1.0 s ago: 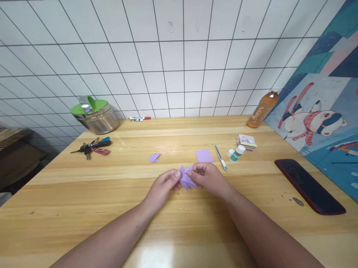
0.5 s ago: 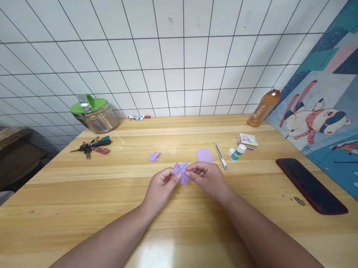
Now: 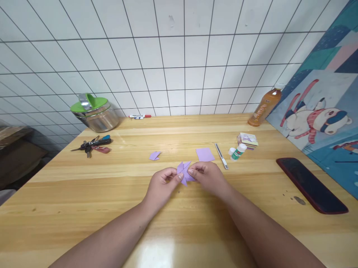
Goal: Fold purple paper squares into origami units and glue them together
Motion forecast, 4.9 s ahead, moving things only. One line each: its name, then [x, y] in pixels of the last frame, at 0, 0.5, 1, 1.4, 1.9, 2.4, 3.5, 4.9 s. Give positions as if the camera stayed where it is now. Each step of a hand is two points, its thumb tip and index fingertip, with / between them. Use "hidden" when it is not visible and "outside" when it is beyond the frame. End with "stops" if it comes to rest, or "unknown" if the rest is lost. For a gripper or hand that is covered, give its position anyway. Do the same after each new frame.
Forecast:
purple origami star: [185, 173] [193, 192] [193, 190] [197, 199] [198, 200] [198, 201] [193, 193] [193, 191]
left hand: [182, 174]/[182, 177] [189, 198]/[191, 185] [191, 201]/[195, 185] [201, 219]/[199, 200] [201, 218]/[200, 202] [201, 218]/[200, 202] [199, 216]/[196, 193] [199, 216]/[196, 194]
right hand: [190, 170]/[190, 178] [196, 177]/[206, 185] [197, 181]/[199, 186] [218, 153]/[218, 156] [210, 176]/[193, 177] [203, 178]/[197, 183] [198, 178]/[194, 181] [219, 177]/[213, 177]

